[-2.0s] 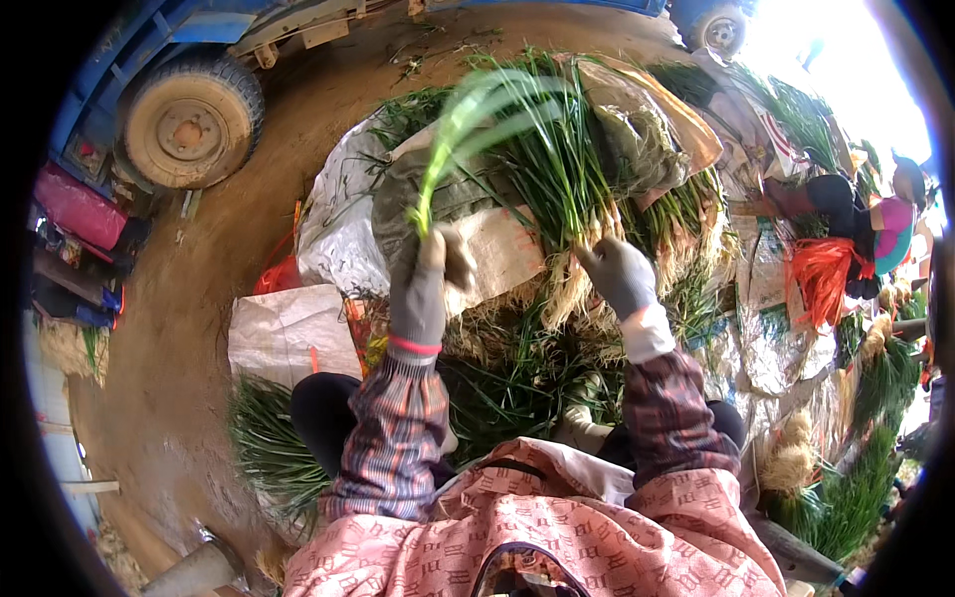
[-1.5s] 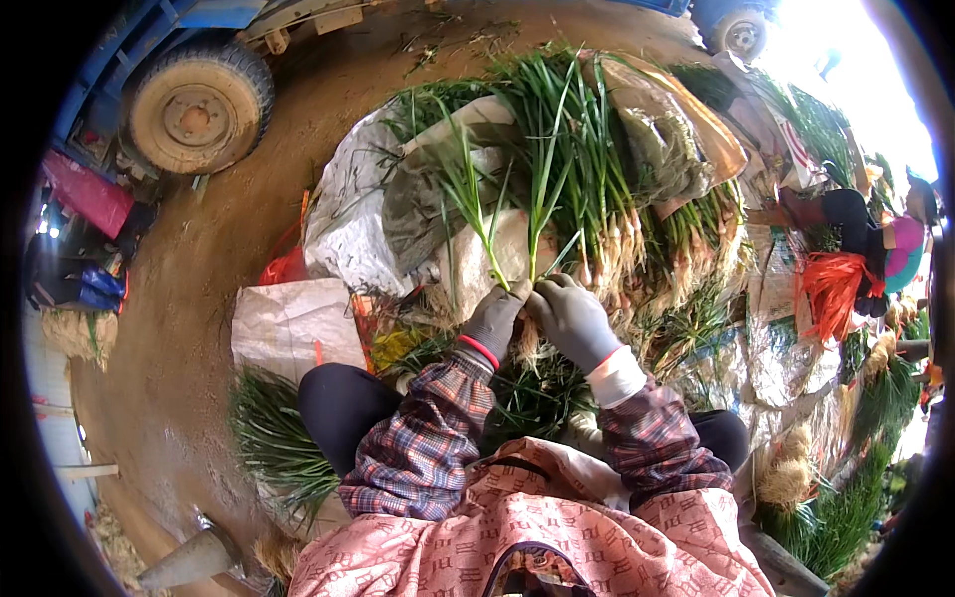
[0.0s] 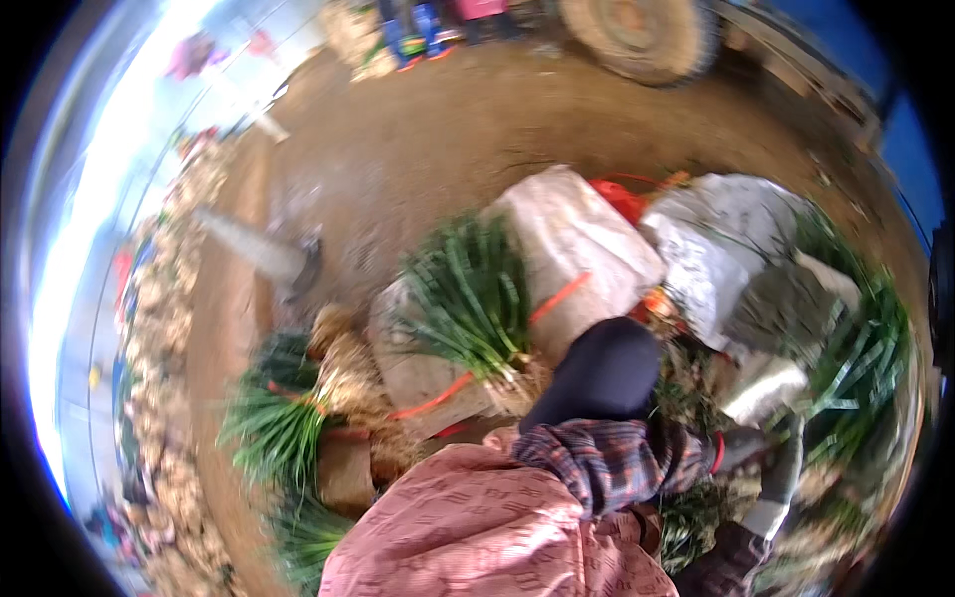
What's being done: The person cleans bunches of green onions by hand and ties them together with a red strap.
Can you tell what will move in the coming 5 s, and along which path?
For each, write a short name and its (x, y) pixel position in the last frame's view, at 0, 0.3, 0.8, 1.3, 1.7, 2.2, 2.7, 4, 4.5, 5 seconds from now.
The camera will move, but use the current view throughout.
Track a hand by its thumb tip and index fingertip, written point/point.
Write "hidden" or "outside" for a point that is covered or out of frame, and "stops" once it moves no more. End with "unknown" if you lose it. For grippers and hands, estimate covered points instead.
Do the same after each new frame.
bunch of green onions: (813, 406) (795, 390) (809, 381) (784, 366) (786, 389) (842, 317) (790, 349) (781, 392) (777, 376) (761, 387)
left hand: (775, 436)/(784, 399) (754, 410)/(750, 442) (769, 408)/(753, 446) (772, 405)/(747, 423) (744, 412)/(738, 423) (813, 346)/(812, 351) (750, 397)/(749, 404) (754, 442)/(750, 450) (760, 435)/(746, 450) (744, 432)/(738, 443)
right hand: (793, 416)/(775, 402) (804, 443)/(798, 439) (780, 400)/(784, 399) (789, 428)/(780, 426) (748, 427)/(761, 414) (705, 464)/(702, 467) (805, 458)/(813, 454) (777, 449)/(767, 455) (795, 467)/(790, 478) (746, 456)/(754, 456)

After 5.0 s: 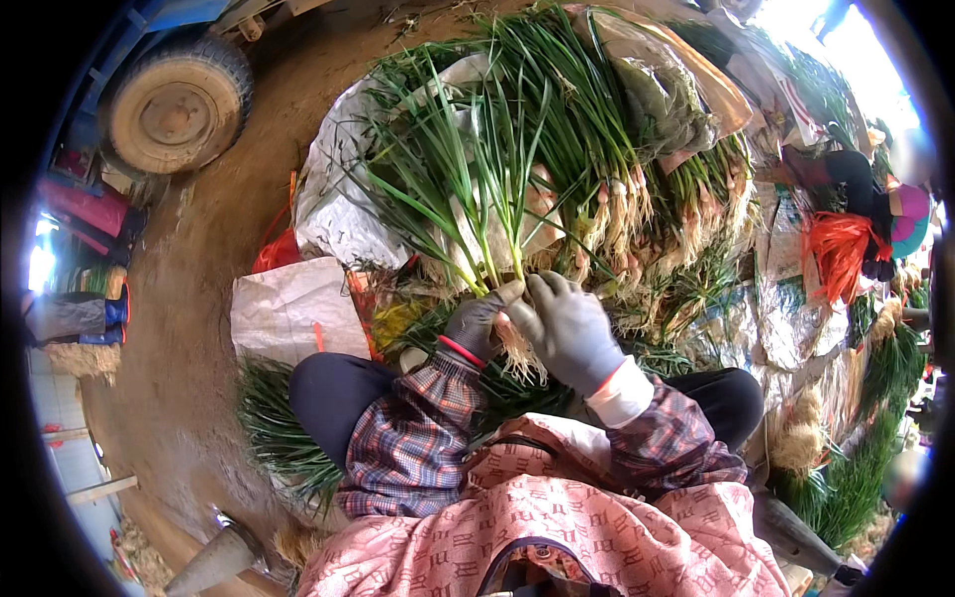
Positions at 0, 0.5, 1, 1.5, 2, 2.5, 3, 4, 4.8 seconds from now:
bunch of green onions: (475, 239) (467, 236) (422, 169) (451, 201) (475, 222) (435, 217) (400, 167) (412, 182) (423, 250)
crumpled grey-green sack: (667, 104) (667, 104) (667, 104) (667, 104) (667, 104) (667, 104) (624, 119) (681, 121) (681, 121)
bunch of untrimmed green onions: hidden hidden hidden hidden hidden hidden hidden (567, 123) (555, 148)
left hand: (508, 282)/(521, 290) (514, 295)/(519, 307) (456, 206)/(486, 209) (489, 245)/(503, 243) (504, 266)/(519, 267) (448, 268)/(471, 265) (426, 228)/(443, 195) (457, 237)/(456, 256) (471, 294)/(485, 290)
right hand: (520, 304)/(542, 283) (520, 247)/(537, 253) (589, 247)/(603, 235) (636, 163)/(645, 168) (541, 268)/(549, 278) (553, 248)/(555, 234) (598, 149)/(617, 142) (598, 134)/(586, 137) (554, 254)/(543, 276)

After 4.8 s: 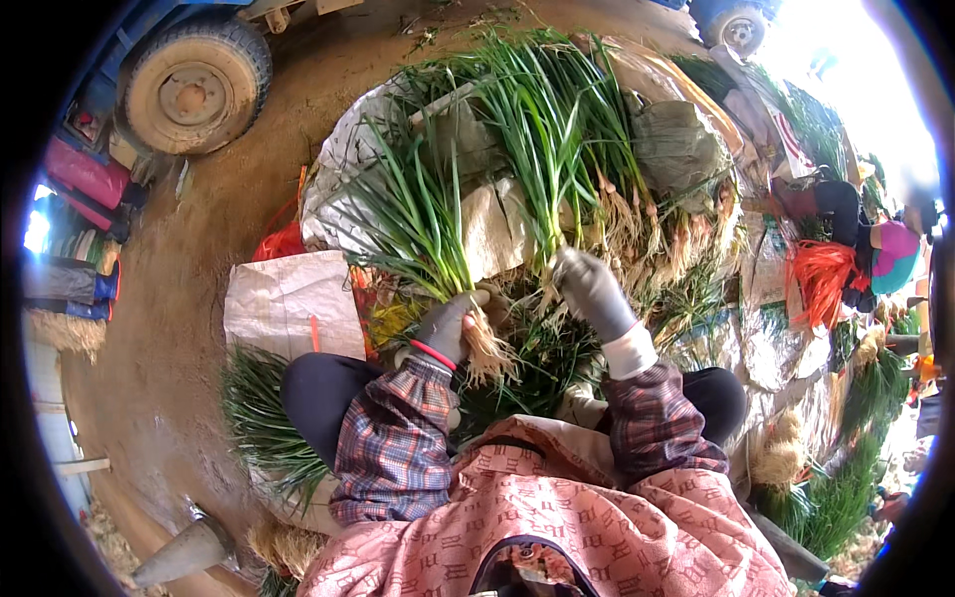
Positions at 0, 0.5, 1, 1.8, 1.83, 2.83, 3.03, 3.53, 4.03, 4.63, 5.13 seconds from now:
bunch of green onions: (436, 246) (456, 254) (459, 250) (462, 248) (459, 248) (451, 240) (459, 236) (461, 242) (462, 241) (475, 241) (476, 231)
left hand: (478, 291)/(491, 290) (494, 297)/(511, 299) (494, 294)/(503, 303) (491, 296)/(498, 301) (487, 294)/(494, 299) (480, 288)/(488, 287) (486, 282)/(500, 278) (487, 290)/(500, 289) (489, 290)/(492, 296) (496, 296)/(507, 292) (513, 289)/(519, 288)
right hand: (559, 257)/(546, 279) (536, 268)/(541, 290) (571, 219)/(562, 225) (519, 260)/(529, 263) (530, 254)/(535, 261) (520, 243)/(522, 246) (509, 243)/(497, 256) (567, 335)/(570, 324) (507, 261)/(505, 265) (522, 304)/(511, 316) (565, 227)/(575, 236)

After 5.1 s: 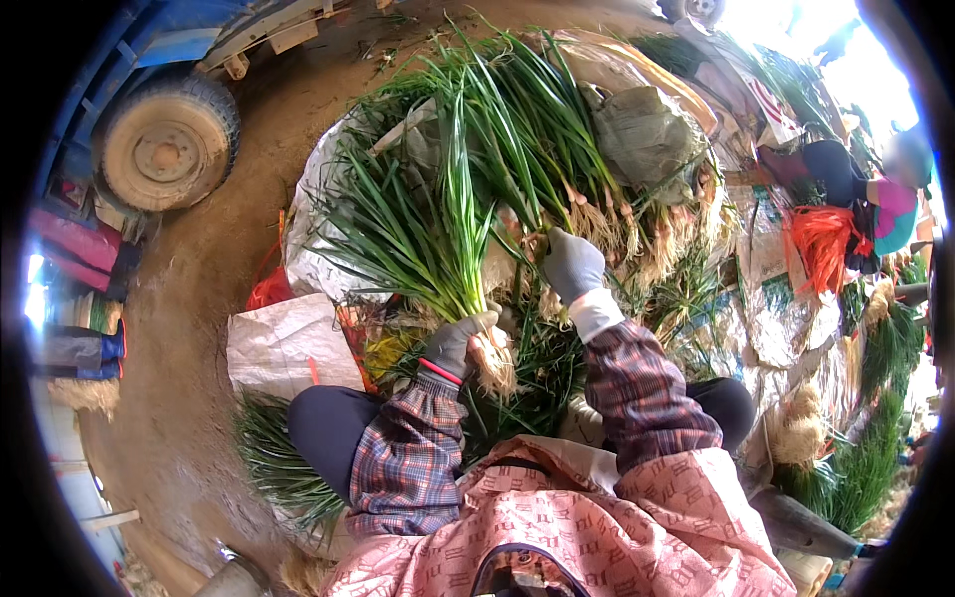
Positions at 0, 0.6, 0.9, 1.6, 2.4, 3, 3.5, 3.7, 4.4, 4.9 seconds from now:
bunch of green onions: (445, 261) (436, 258) (429, 256) (423, 207) (421, 230) (416, 234) (420, 235) (425, 238) (421, 247) (417, 255)
left hand: (489, 315)/(497, 312) (452, 304)/(472, 296) (431, 316)/(453, 312) (445, 272)/(456, 268) (449, 294)/(464, 285) (451, 292)/(466, 296) (453, 286)/(468, 293) (459, 295)/(475, 297) (453, 304)/(462, 309) (446, 315)/(452, 318)
right hand: (538, 241)/(551, 248) (556, 300)/(549, 269) (493, 271)/(488, 281) (500, 265)/(508, 277) (519, 215)/(523, 234) (592, 295)/(594, 290) (465, 234)/(469, 242) (517, 225)/(517, 227) (493, 248)/(485, 256) (527, 234)/(525, 231)

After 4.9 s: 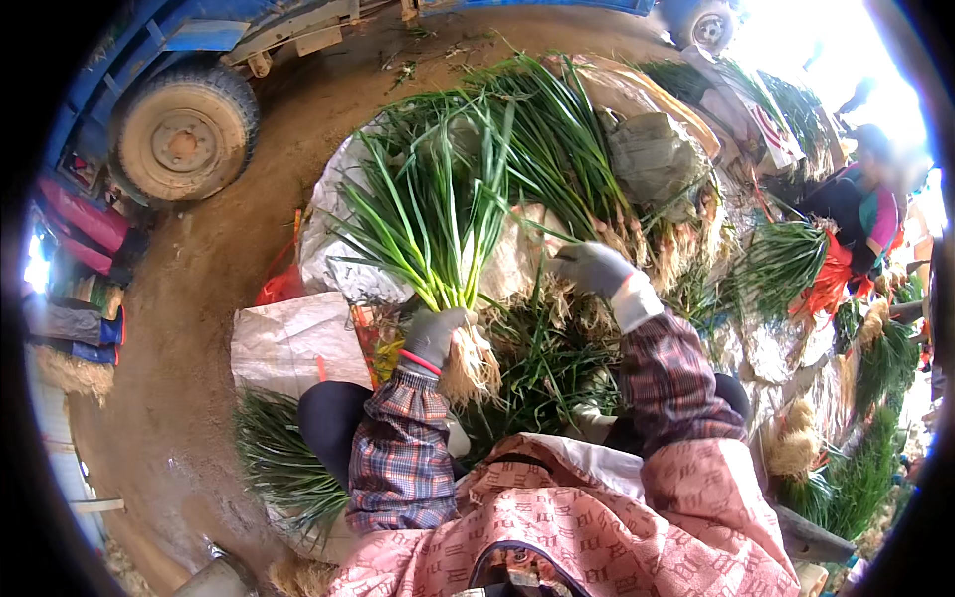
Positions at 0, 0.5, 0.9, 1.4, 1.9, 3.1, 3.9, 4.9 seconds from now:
bunch of green onions: (440, 257) (409, 240) (466, 250) (466, 243) (460, 243) (468, 254) (456, 245) (437, 240)
left hand: (465, 315)/(469, 319) (418, 293)/(432, 284) (494, 297)/(504, 299) (493, 296)/(510, 300) (485, 290)/(499, 305) (501, 318)/(516, 308) (469, 322)/(492, 305) (451, 311)/(477, 301)
right hand: (545, 242)/(542, 241) (573, 328)/(577, 327) (580, 286)/(586, 292) (581, 217)/(595, 210) (513, 270)/(506, 255) (538, 315)/(550, 320) (504, 254)/(500, 276) (506, 290)/(491, 286)

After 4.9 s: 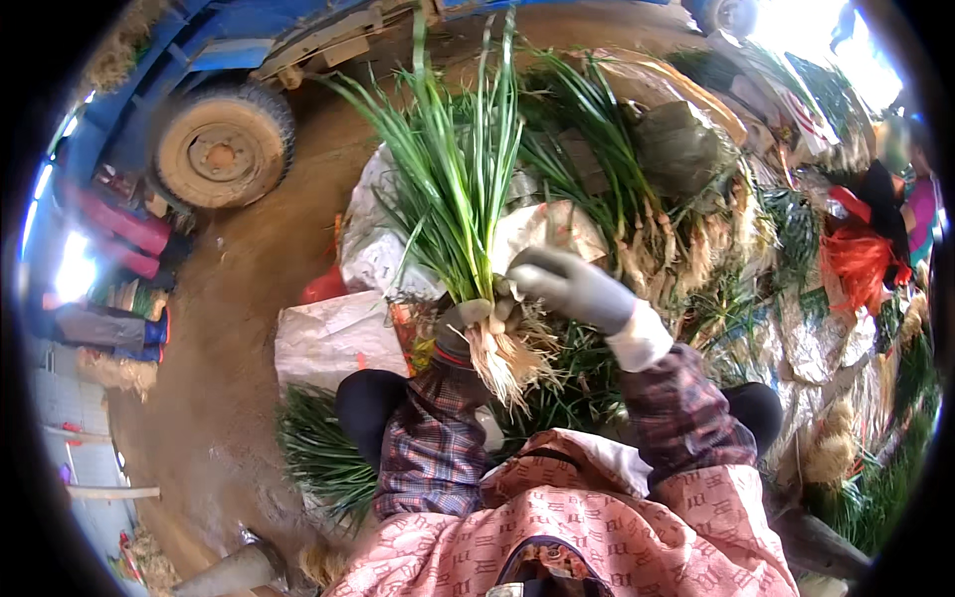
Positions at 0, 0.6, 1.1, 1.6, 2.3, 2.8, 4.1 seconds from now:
bunch of green onions: (460, 239) (482, 226) (488, 241) (491, 240) (498, 246) (480, 254) (503, 217)
left hand: (475, 307)/(500, 298) (510, 278)/(522, 259) (504, 289)/(534, 271) (514, 288)/(531, 291) (521, 292)/(530, 296) (492, 301)/(520, 286) (521, 271)/(540, 266)
right hand: (527, 286)/(516, 283) (618, 245)/(632, 248) (531, 249)/(550, 248) (525, 255)/(535, 253) (542, 245)/(559, 253) (523, 250)/(525, 260) (606, 204)/(626, 208)

